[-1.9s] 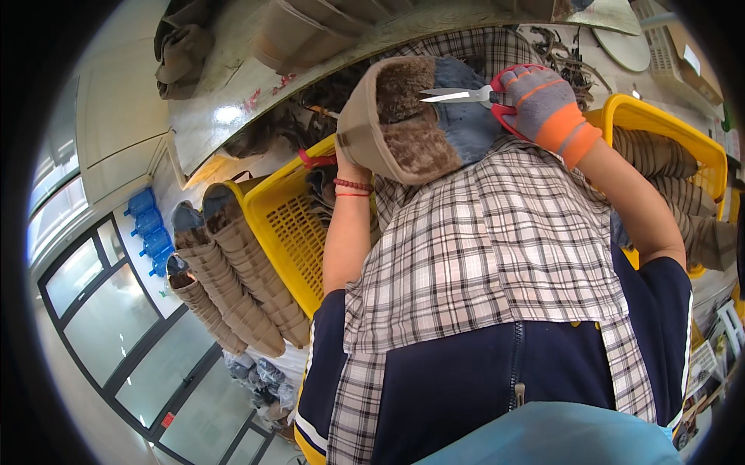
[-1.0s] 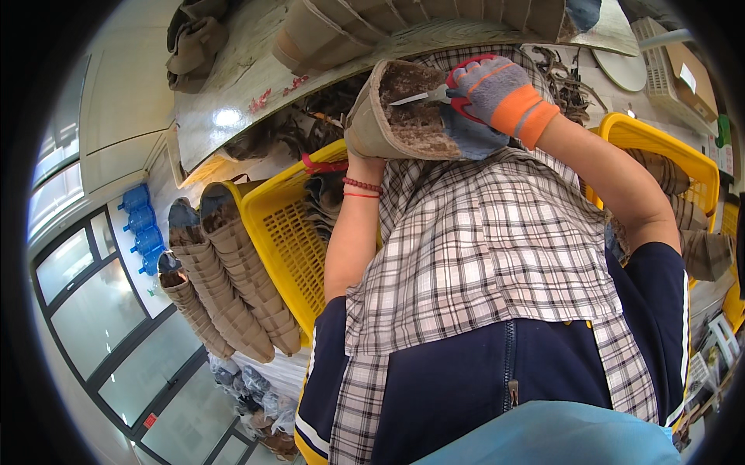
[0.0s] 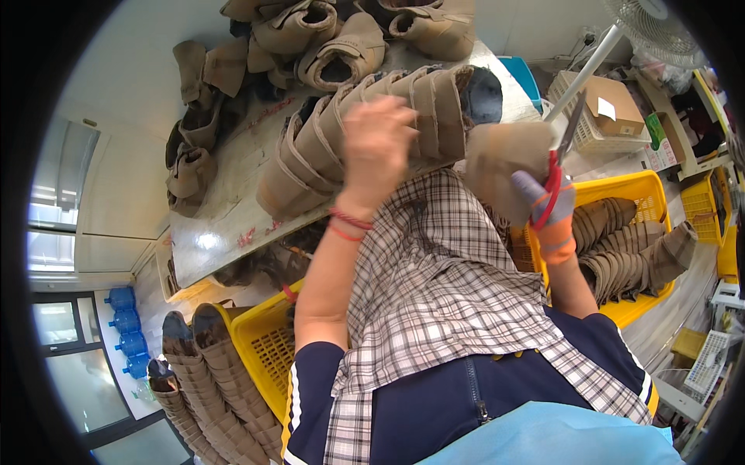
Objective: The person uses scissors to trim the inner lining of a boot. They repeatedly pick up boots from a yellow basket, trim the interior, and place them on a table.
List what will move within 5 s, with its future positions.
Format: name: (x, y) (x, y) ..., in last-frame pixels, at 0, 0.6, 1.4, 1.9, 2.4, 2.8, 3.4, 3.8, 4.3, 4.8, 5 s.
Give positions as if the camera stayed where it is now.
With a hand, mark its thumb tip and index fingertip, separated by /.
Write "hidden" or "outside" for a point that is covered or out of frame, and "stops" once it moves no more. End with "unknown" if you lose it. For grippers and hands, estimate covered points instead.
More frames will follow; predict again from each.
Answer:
red-handled scissors: (559, 160) (474, 95) (517, 140) (463, 166) (396, 246) (386, 254) (388, 253) (421, 249) (415, 257) (415, 264) (420, 249)
tan fur-lined boot upper: (508, 166) (467, 112) (482, 125) stops
tan fur-lined boot upper: (343, 56) (343, 56) (297, 25) (349, 221) (376, 264) (376, 264) (380, 264) stops
left hand: (408, 131)/(403, 115) (338, 120)/(323, 112) (250, 31)/(254, 27) (282, 267)/(294, 244) (329, 292)/(336, 275) (331, 293)/(337, 275) (331, 293)/(335, 276) (331, 293)/(334, 276) (333, 293)/(335, 277) (329, 286)/(336, 269) (327, 285)/(334, 267)
right hand: (514, 174)/(522, 150) (447, 118)/(451, 96) (503, 144)/(502, 139) (467, 188)/(465, 166) (412, 246)/(408, 230) (408, 248)/(407, 236) (410, 245)/(410, 232) (439, 262)/(435, 229) (438, 264)/(435, 238) (431, 273)/(438, 245) (432, 269)/(444, 240)

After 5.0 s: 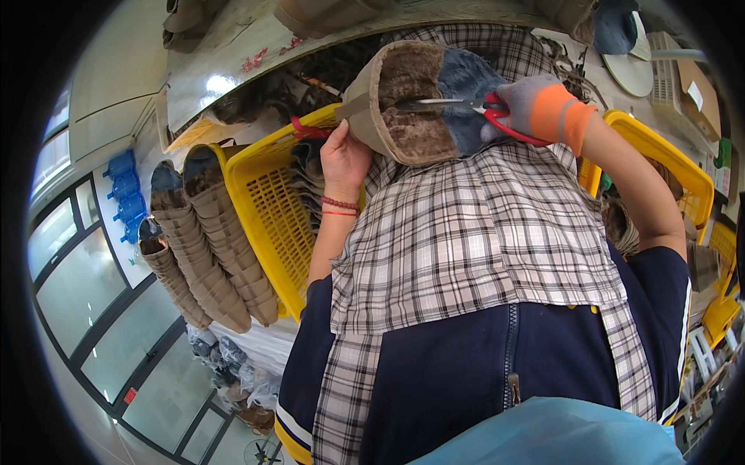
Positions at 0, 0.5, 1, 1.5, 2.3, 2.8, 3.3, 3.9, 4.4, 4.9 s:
red-handled scissors: (477, 106) (467, 63) (455, 56) (457, 60) (693, 105) outside (636, 61) (522, 78) (441, 90) (428, 88)
tan fur-lined boot upper: (423, 103) (425, 100) (427, 95) (426, 93) (640, 69) (598, 4) (619, 27) stops
tan fur-lined boot upper: hidden hidden hidden hidden hidden hidden hidden (419, 123) (406, 112) (408, 115)
left hand: (343, 120)/(357, 100) (340, 97)/(364, 80) (344, 88)/(368, 71) (346, 88)/(369, 71) outside outside unknown
right hand: (487, 135)/(508, 107) (487, 69)/(490, 49) (484, 58)/(481, 40) (483, 70)/(485, 48) (645, 77)/(657, 68) outside (627, 54)/(616, 42) (531, 96)/(535, 75) (463, 90)/(462, 74) (458, 80)/(452, 68)

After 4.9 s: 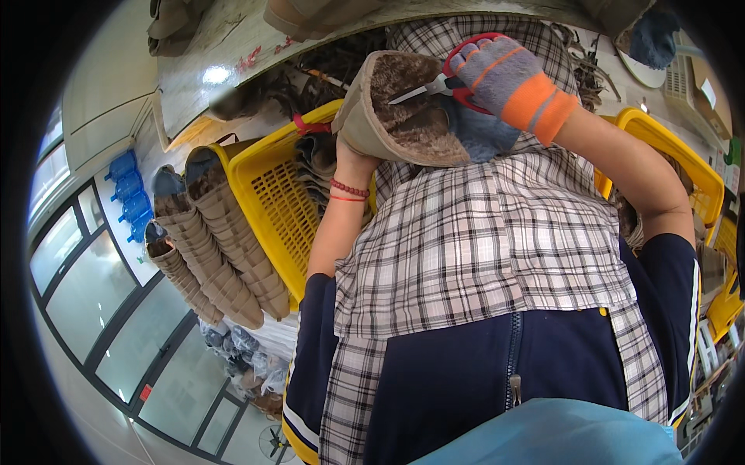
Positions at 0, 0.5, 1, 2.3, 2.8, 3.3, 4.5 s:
red-handled scissors: (439, 85) (461, 83) (457, 123) (516, 91) (680, 106) hidden (666, 78)
tan fur-lined boot upper: (417, 110) (417, 103) (415, 127) (417, 94) (616, 88) (642, 11) (654, 20)
left hand: (360, 101)/(368, 86) (355, 124)/(372, 114) (382, 159)/(385, 150) (361, 116)/(364, 102) (547, 20)/(584, 5) outside outside
right hand: (471, 76)/(464, 63) (477, 99)/(480, 74) (480, 123)/(476, 108) (501, 115)/(511, 98) (619, 97)/(636, 72) unknown

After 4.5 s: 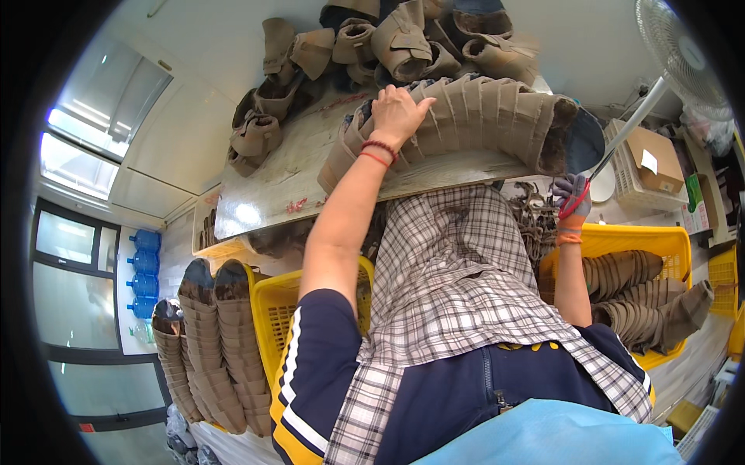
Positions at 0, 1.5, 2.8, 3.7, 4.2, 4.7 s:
red-handled scissors: (588, 183) (587, 200) (443, 258) (442, 261) (410, 274) (396, 279)
tan fur-lined boot upper: (403, 42) (403, 42) (410, 251) (406, 278) (396, 279) (391, 278)
left hand: (429, 104)/(404, 100) (430, 55)/(415, 46) (378, 265)/(382, 262) (379, 297)/(378, 285) (376, 304)/(375, 287) (373, 298)/(374, 286)
right hand: (579, 176)/(570, 175) (579, 195)/(570, 198) (446, 267)/(448, 256) (457, 262)/(455, 248) (439, 274)/(431, 263) (436, 277)/(431, 270)

